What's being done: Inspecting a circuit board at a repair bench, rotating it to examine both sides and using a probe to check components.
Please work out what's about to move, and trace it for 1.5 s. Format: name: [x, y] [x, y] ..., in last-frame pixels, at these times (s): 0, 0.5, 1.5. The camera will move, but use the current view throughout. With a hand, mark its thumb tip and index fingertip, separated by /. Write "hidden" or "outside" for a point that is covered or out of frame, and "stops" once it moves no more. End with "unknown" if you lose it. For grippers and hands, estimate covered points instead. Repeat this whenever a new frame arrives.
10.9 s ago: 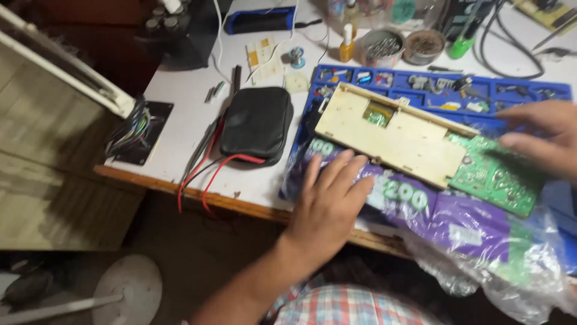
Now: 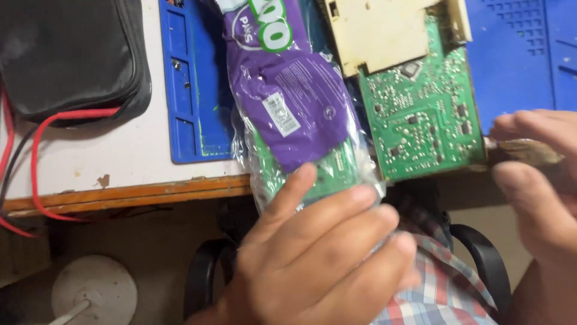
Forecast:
green circuit board in cream plastic housing: [410, 63] [403, 77] [401, 77]
left hand: [424, 276]/[406, 247] [388, 163]/[386, 168] [392, 165]/[389, 171]
right hand: [506, 168]/[521, 115] [479, 173]/[484, 128] [474, 183]/[476, 139]

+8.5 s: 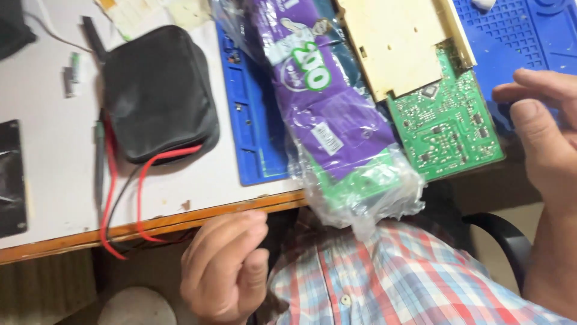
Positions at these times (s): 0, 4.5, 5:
green circuit board in cream plastic housing: [419, 63] [427, 95] [427, 97]
left hand: [261, 256]/[260, 230] [326, 158]/[301, 141] [327, 158]/[302, 141]
right hand: [521, 105]/[522, 75] [504, 141]/[496, 117] unknown

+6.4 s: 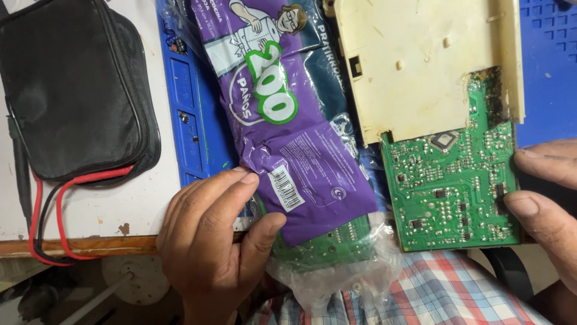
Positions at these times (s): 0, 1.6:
green circuit board in cream plastic housing: [437, 104] [294, 31]
purple plastic bag containing a circuit board: [287, 122] [213, 78]
left hand: [277, 216]/[254, 181] [194, 141]/[174, 111]
right hand: [522, 197]/[523, 154] outside

